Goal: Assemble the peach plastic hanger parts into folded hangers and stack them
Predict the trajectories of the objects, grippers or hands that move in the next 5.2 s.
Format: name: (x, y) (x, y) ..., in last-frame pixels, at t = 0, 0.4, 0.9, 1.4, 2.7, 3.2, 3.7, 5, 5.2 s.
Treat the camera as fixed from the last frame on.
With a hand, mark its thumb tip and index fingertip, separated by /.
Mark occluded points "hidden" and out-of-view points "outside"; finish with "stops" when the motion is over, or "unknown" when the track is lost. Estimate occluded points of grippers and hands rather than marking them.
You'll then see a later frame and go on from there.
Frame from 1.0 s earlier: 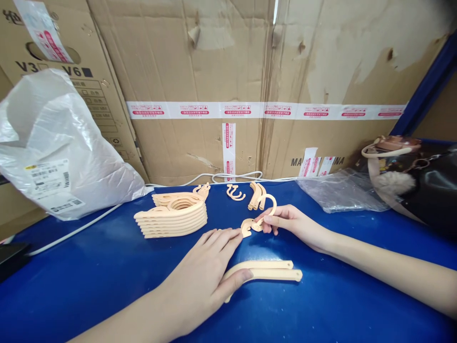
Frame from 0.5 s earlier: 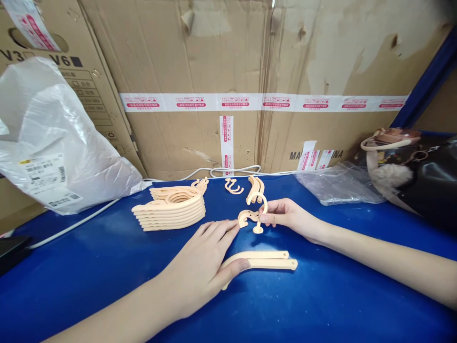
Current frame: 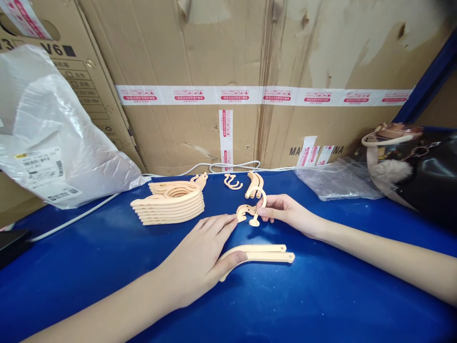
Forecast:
peach plastic hanger hook: (264, 202) (265, 203) (262, 205) (262, 206) (264, 206) (263, 204) (259, 207) (263, 211) (262, 213)
curved peach hanger arm: (255, 256) (255, 256) (253, 257) (255, 259) (230, 236) (236, 236) (240, 242) (242, 244) (239, 246)
left hand: (245, 253)/(243, 221) (246, 254)/(243, 220) (241, 274)/(233, 271) (240, 262)/(230, 267) (236, 242)/(234, 251) (237, 241)/(247, 239) (237, 249)/(254, 240) (239, 251)/(247, 236) (241, 250)/(248, 234)
right hand: (256, 212)/(258, 216) (257, 211)/(259, 217) (257, 217)/(249, 200) (257, 218)/(249, 201) (257, 217)/(260, 214) (258, 214)/(252, 196) (257, 219)/(247, 195) (255, 223)/(247, 198) (255, 228)/(247, 200)

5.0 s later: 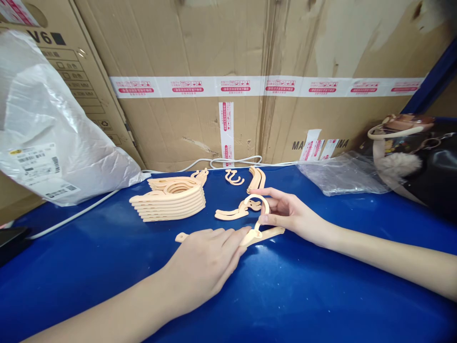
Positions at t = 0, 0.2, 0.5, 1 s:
peach plastic hanger hook: (266, 207) (266, 209) (272, 211) (234, 201)
curved peach hanger arm: (245, 240) (241, 243) (228, 248) (207, 256)
left hand: (242, 248)/(250, 233) (244, 247)/(251, 230) (244, 244)/(246, 247) (245, 225)/(233, 233)
right hand: (258, 219)/(249, 193) (258, 224)/(249, 196) (256, 243)/(249, 199) (266, 232)/(255, 243)

